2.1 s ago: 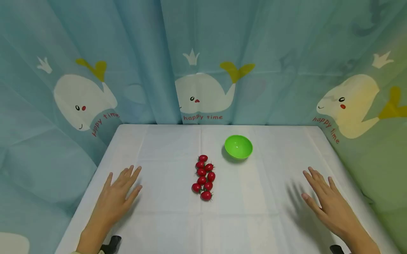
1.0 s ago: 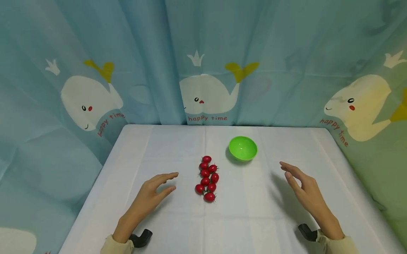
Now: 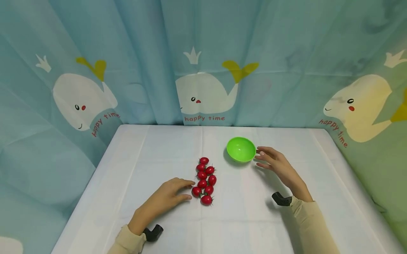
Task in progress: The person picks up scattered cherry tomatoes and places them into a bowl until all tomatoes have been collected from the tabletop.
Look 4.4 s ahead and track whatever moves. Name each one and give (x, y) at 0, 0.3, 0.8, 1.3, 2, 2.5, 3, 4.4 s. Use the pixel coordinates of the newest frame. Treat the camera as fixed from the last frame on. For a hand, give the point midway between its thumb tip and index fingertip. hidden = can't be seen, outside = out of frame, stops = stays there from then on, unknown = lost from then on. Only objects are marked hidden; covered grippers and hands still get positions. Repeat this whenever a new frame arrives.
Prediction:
red cherry tomato: (196, 191) (196, 191) (198, 191) (197, 192) (200, 176) (212, 163) (222, 153) (240, 156)
left hand: (193, 192) (195, 194) (197, 193) (197, 193) (200, 179) (210, 166) (222, 156) (239, 158)
right hand: (259, 151) (257, 150) (254, 147) (253, 147) (252, 146) stops

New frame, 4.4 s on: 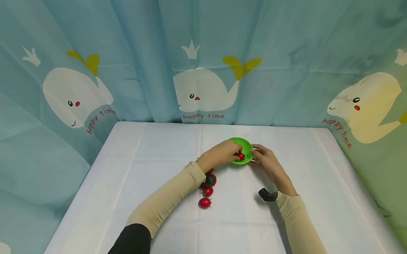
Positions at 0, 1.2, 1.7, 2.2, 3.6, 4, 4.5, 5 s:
red cherry tomato: (203, 160) (203, 160) (203, 160) (203, 160) (203, 159) (207, 153) (219, 149) (232, 148)
left hand: (239, 158) (240, 153) (222, 147) (210, 149) (204, 160) (207, 154) (219, 151) (233, 150)

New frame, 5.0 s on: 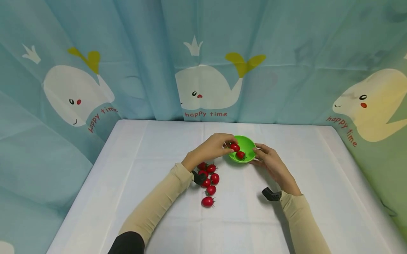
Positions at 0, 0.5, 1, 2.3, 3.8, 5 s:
left hand: (236, 149) (239, 150) (239, 152) (228, 148) (202, 163) (205, 161)

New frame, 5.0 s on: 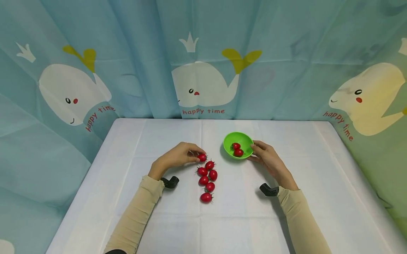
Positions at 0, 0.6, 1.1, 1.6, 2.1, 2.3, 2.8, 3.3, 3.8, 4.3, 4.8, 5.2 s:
red cherry tomato: (202, 157) (220, 142) (230, 143) (234, 148) (236, 152) stops
left hand: (203, 158) (220, 144) (230, 146) (234, 149) (235, 149) (235, 150) (236, 150) (226, 152) (214, 157) (213, 166) stops

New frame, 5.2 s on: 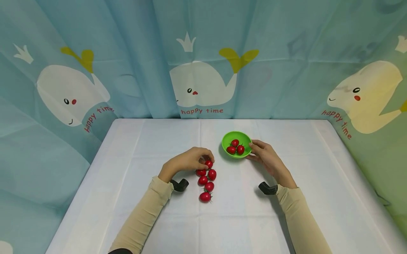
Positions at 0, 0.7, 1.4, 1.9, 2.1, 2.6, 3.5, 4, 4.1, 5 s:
red cherry tomato: (209, 164) (224, 147) (232, 143) (234, 146) (234, 147) (233, 147) stops
left hand: (210, 167) (226, 148) (235, 145) (234, 149) (234, 150) (234, 149) (220, 153) (204, 158) (203, 160) (201, 173)

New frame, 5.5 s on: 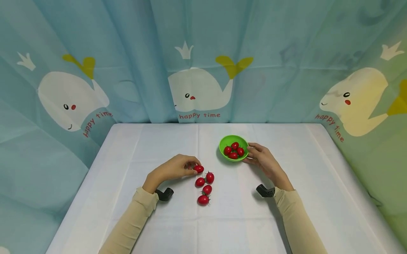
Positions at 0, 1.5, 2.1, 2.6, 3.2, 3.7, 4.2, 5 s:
red cherry tomato: (198, 169) (229, 147) (234, 149) stops
left hand: (198, 172) (230, 150) (234, 150) (234, 149) (232, 146) (224, 161) (206, 170) (199, 182)

